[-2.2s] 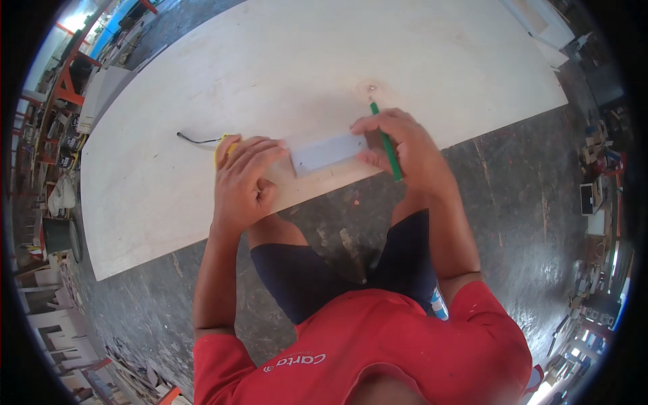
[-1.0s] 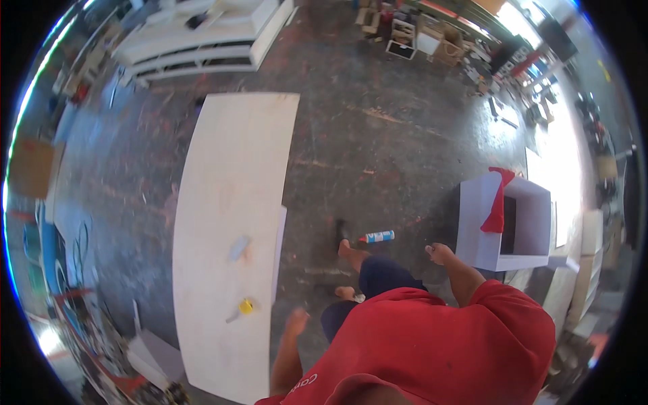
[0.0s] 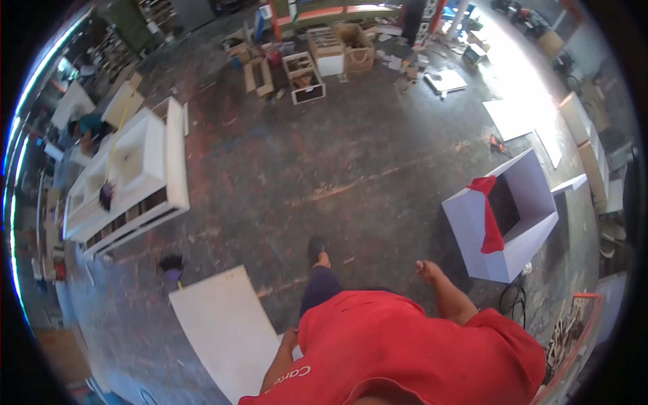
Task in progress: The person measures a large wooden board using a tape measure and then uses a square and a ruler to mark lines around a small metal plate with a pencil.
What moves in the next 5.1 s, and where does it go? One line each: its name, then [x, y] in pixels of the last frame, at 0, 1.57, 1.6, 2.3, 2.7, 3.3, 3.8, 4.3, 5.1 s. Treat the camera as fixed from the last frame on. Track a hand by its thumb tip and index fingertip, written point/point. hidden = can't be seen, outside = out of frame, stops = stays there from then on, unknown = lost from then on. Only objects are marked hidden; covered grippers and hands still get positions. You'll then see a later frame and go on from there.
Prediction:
left hand: [301, 327]/[303, 326] [294, 104]/[293, 107] [294, 95]/[293, 98] [326, 74]/[328, 84] [337, 55]/[337, 65] [340, 51]/[340, 62] [342, 44]/[344, 57] [365, 71]/[343, 83] [368, 83]/[341, 88]
right hand: [413, 257]/[416, 263] [399, 91]/[401, 101] [401, 90]/[402, 99] [375, 54]/[377, 62] [371, 43]/[374, 50] [373, 46]/[377, 54] [369, 46]/[374, 53] [361, 61]/[362, 64] [355, 69]/[358, 70]

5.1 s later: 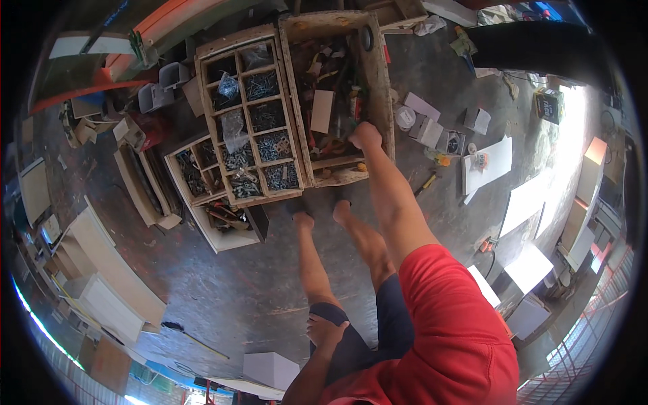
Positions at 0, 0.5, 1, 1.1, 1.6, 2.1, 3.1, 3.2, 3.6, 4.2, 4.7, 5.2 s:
green pencil: [370, 157] [373, 164] [401, 311] [389, 345] [349, 404] outside [290, 395] [292, 396] [309, 403] [299, 397] [303, 388] [302, 385]
steel try square with dark handle: [350, 142] [342, 155] [283, 341] [278, 384] outside outside outside outside outside [296, 402] [290, 388] [289, 386]
left hand: [347, 323]/[306, 315] [341, 312]/[307, 306] [292, 299]/[266, 288] [269, 324]/[234, 318] [285, 398]/[276, 395] [332, 399]/[331, 397] [350, 400]/[349, 397] [347, 404]/[347, 402] outside [306, 401]/[304, 401] [296, 387]/[291, 387] [289, 392]/[287, 392]
right hand: [354, 134]/[360, 133] [356, 172]/[366, 182] [374, 330]/[378, 325] [367, 362]/[373, 356] outside/[369, 396] outside [294, 397]/[296, 392] [295, 398]/[296, 393] outside/[314, 401] [304, 399]/[306, 397] [303, 388]/[303, 386] [303, 386]/[303, 384]

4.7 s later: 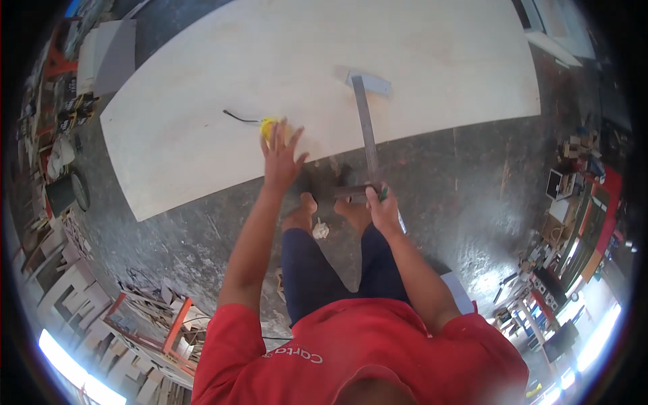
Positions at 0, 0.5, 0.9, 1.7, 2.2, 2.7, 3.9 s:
green pencil: [384, 193] [357, 181] [330, 174] [328, 170] [329, 169] [362, 178] [349, 178]
yellow tape measure: [270, 129] [231, 112] [226, 109] stops
steel try square with dark handle: [368, 140] [323, 127] [304, 124] [302, 124] [302, 123] [302, 122] hidden
left hand: [305, 148]/[301, 127] [235, 112]/[237, 101] [277, 155]/[274, 136] [296, 179]/[307, 147] unknown
right hand: [367, 188]/[367, 187] [338, 180]/[340, 178] [308, 173]/[310, 168] [308, 171]/[312, 174] [306, 172]/[312, 176] [358, 170]/[348, 172] [341, 174]/[345, 176]

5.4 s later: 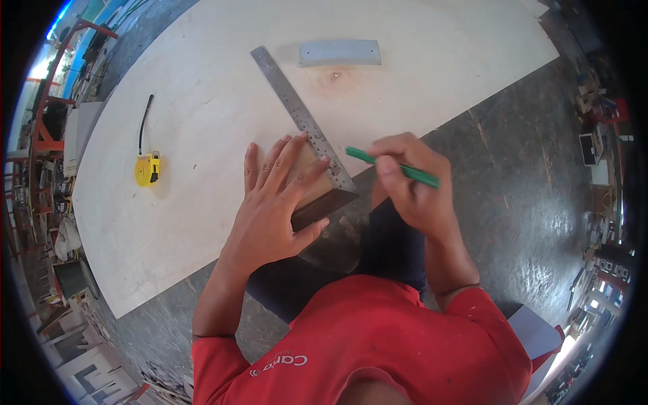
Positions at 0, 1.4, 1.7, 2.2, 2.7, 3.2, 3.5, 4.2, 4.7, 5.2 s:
small gray metal plate: [340, 53] [341, 50] [329, 94] [298, 171] stops
green pencil: [393, 168] [378, 47] [371, 73] [343, 136] [354, 137] [354, 129] [354, 130] [354, 129] [351, 133] [361, 130]
steel try square with dark handle: [305, 125] [256, 134] [192, 143] [184, 143] stops
left hand: [323, 220]/[325, 162] [266, 231]/[252, 212] [196, 218]/[187, 200] [271, 214]/[259, 173] [280, 210]/[269, 179] [277, 213]/[265, 176] [277, 214]/[266, 176] [271, 214]/[266, 178] [271, 213]/[266, 179] [276, 205]/[261, 179]
right hand: [381, 158]/[379, 157] [371, 61]/[378, 36] [366, 101]/[356, 71] [343, 169]/[323, 139] [350, 172]/[328, 141] [349, 167]/[334, 133] [348, 170]/[335, 134] [348, 169]/[335, 136] [347, 170]/[327, 132] [362, 170]/[339, 116]

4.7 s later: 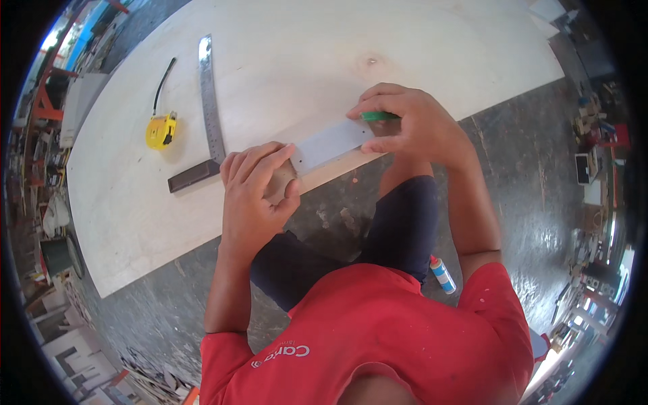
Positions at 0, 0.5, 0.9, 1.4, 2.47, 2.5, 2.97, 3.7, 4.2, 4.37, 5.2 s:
left hand: [290, 186]/[292, 150] [295, 179]/[285, 150] [295, 178]/[284, 150] [298, 180]/[285, 151] [304, 185]/[289, 154] [304, 185]/[289, 154] [305, 185]/[288, 154] [305, 185]/[288, 153] [304, 183]/[288, 152] [304, 184]/[289, 152] [304, 180]/[311, 150]
right hand: [372, 150]/[355, 113] [386, 151]/[369, 99] [382, 150]/[365, 107] [378, 146]/[364, 115] stops

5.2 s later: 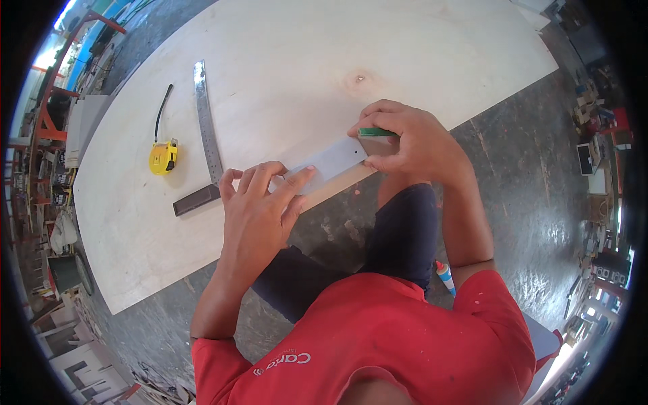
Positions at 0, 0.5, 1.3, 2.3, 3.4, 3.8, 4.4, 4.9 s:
small gray metal plate: [326, 165] [326, 164] [328, 161] [334, 162] [356, 42] stops
green pencil: [377, 132] [377, 132] [378, 131] [414, 134] [405, 105] [390, 194] [427, 217] [437, 222]
steel try square with dark handle: [207, 130] [207, 130] [207, 130] [207, 130] [203, 138] [298, 185] [379, 197] [388, 197]
right hand: [377, 162]/[358, 132] [375, 161]/[357, 130] [376, 160]/[359, 129] [417, 122]/[397, 129] [374, 117]/[388, 96] [371, 207]/[379, 192] [398, 227]/[417, 218] [408, 229]/[427, 221]

